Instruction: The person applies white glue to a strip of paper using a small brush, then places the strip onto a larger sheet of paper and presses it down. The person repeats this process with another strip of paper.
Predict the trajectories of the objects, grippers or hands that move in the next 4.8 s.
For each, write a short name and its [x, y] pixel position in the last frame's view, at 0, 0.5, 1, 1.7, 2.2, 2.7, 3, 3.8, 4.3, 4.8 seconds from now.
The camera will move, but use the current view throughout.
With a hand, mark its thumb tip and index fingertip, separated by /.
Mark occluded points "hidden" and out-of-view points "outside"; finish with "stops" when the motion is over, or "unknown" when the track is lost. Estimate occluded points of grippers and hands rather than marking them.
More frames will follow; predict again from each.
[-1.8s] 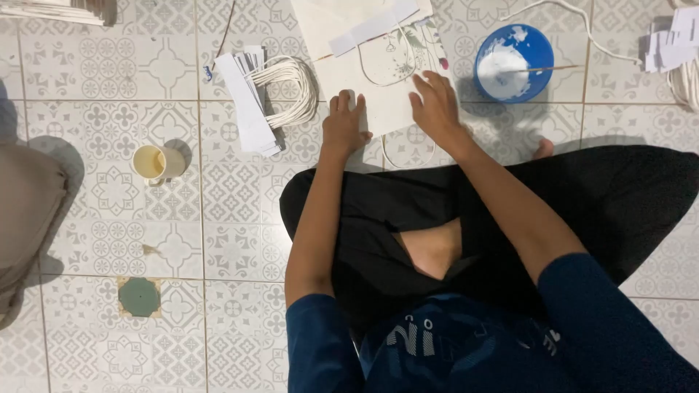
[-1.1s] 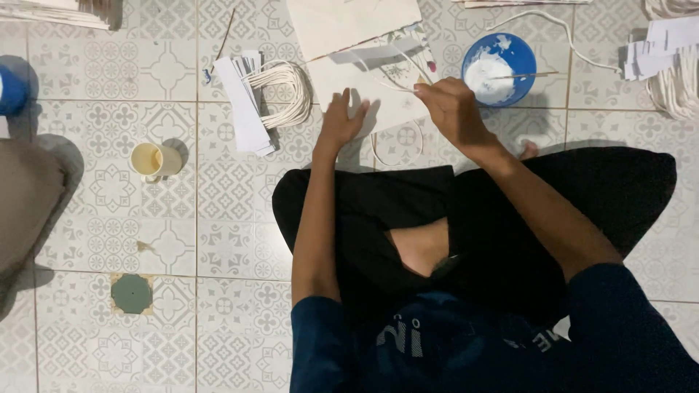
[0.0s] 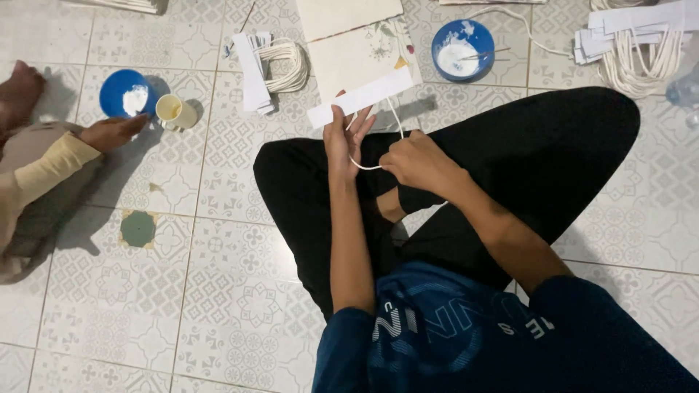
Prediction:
white paper strip with cord handle: [360, 97] [366, 80] [343, 55] [367, 50] [373, 58] [379, 58] [376, 53] [408, 60] stops
small thin glue brush: [484, 53] [484, 53] [484, 53] [476, 36] [453, 34] [445, 45] [454, 43] [421, 38] [413, 44] [414, 45]
left hand: [332, 104]/[345, 94] [339, 84]/[349, 75] [323, 61]/[331, 67] [346, 59]/[353, 68] [356, 64]/[360, 74] [359, 65]/[366, 75] [357, 60]/[361, 70] [398, 70]/[412, 76] stops
right hand: [379, 165]/[396, 168] [406, 146]/[403, 141] [498, 51]/[507, 60] [483, 36]/[485, 34] [457, 34]/[461, 29] [455, 39]/[455, 40] [472, 39]/[476, 33] [436, 31]/[437, 27] [422, 39]/[424, 35] [423, 42]/[425, 36]

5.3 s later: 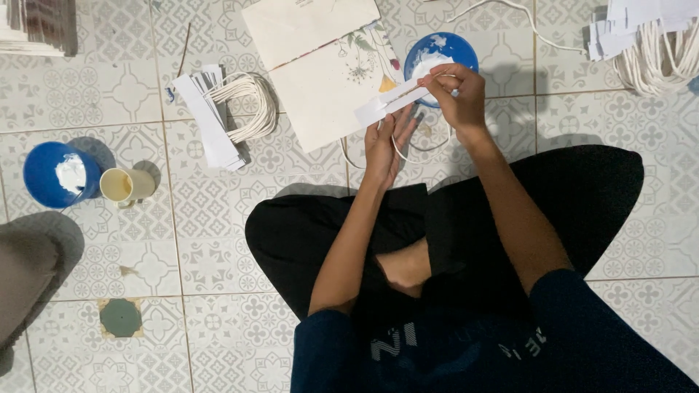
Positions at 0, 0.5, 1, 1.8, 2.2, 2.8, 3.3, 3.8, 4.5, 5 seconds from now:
white paper strip with cord handle: [399, 99] [400, 97] [401, 95] [403, 94] [402, 94] [401, 94] [402, 95] [395, 90] [371, 88] [377, 90]
small thin glue brush: [416, 88] [418, 86] [422, 86] [420, 88] [422, 86] [434, 80] [444, 76] [467, 59] [481, 62] [495, 55]
left hand: [388, 115]/[405, 113] [386, 115]/[396, 111] [386, 116]/[397, 110] [386, 115]/[399, 112] [386, 115]/[401, 112] [385, 116]/[395, 114] [383, 117]/[393, 115] [373, 115]/[379, 114] [354, 114]/[359, 112] [359, 115]/[365, 114]
right hand: [427, 83]/[431, 75] [430, 81]/[434, 72] [435, 81]/[439, 71] [431, 85]/[434, 74] [436, 82]/[439, 71] [445, 76]/[449, 65] [457, 74]/[466, 55] [485, 56]/[497, 36] [484, 58]/[492, 53] [519, 51]/[530, 41]

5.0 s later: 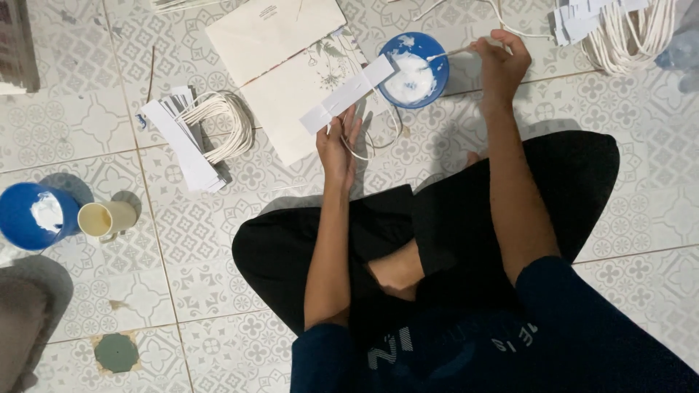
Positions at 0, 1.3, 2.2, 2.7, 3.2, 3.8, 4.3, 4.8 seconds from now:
white paper strip with cord handle: [347, 95] [370, 93] [368, 93] [370, 94] [369, 94] [360, 101] [308, 122] [319, 120]
small thin glue brush: [459, 50] [426, 65] [435, 58] [408, 75] [413, 72] [425, 64] [423, 72] [422, 73]
left hand: [333, 121]/[339, 119] [349, 119]/[356, 119] [349, 119]/[357, 119] [351, 118]/[361, 117] [351, 119]/[360, 118] [340, 117]/[342, 120] [291, 131]/[291, 129] [302, 128]/[298, 125]
right hand: [481, 44]/[491, 33] [435, 61]/[445, 46] [449, 54]/[461, 39] [417, 71]/[424, 57] [424, 71]/[431, 54] [448, 50]/[458, 28] [425, 63]/[428, 56] [425, 65]/[433, 56]

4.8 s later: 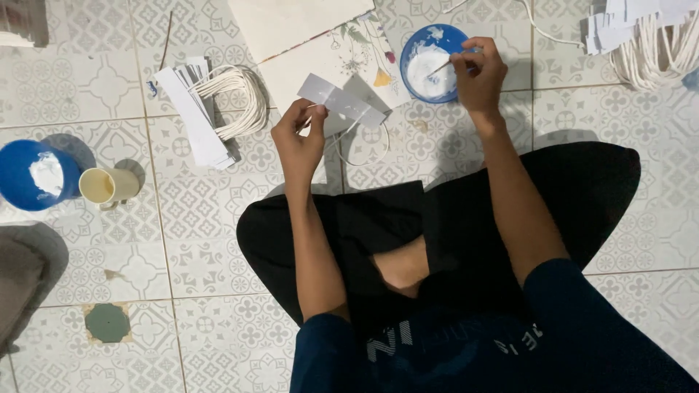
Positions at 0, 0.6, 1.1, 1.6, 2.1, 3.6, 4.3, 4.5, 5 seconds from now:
white paper strip with cord handle: [342, 103] [373, 114] [383, 122] stops
small thin glue brush: [450, 63] [457, 54] [412, 84] [404, 89] stops
left hand: [323, 109]/[320, 106] [345, 114]/[347, 111] [356, 117]/[358, 114] [355, 117]/[356, 112] [362, 120]/[363, 116] stops
right hand: [454, 55]/[464, 46] [484, 41]/[495, 24] [423, 72]/[435, 49] [418, 78]/[428, 53] [418, 76]/[428, 52] [417, 70]/[426, 57] [415, 72]/[426, 57] [419, 68]/[429, 54] [414, 73]/[423, 60]

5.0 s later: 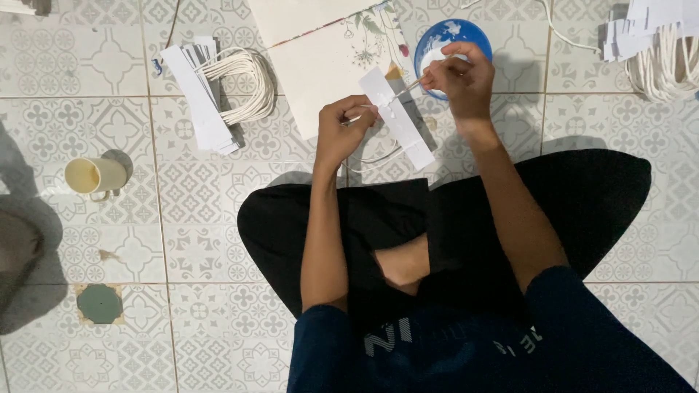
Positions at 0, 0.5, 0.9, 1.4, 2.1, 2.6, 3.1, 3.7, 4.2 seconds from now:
white paper strip with cord handle: [396, 118] [396, 117] [395, 115] [396, 115] [392, 112] [389, 111] [388, 110] [386, 107] [384, 105]
left hand: [373, 113]/[376, 105] [373, 110]/[372, 104] [371, 108]/[371, 102] [371, 109]/[371, 105] [366, 108]/[367, 101] [364, 108]/[366, 102] [363, 107]/[364, 102] [359, 104]/[361, 100] [355, 104]/[359, 97]

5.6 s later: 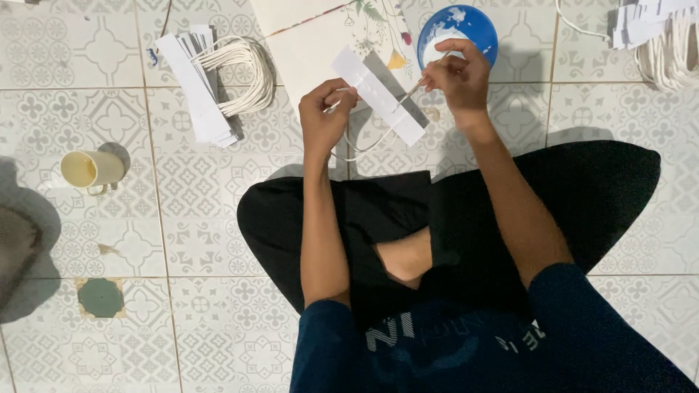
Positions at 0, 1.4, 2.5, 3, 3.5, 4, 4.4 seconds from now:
white paper strip with cord handle: [378, 96] [370, 93] [365, 89] [364, 90] [366, 91] [370, 92] [374, 94]
left hand: [351, 95]/[353, 88] [344, 94]/[346, 86] [339, 92]/[339, 84] [336, 90]/[336, 83] [339, 92]/[339, 85] [344, 93]/[342, 85] [348, 95]/[350, 87]

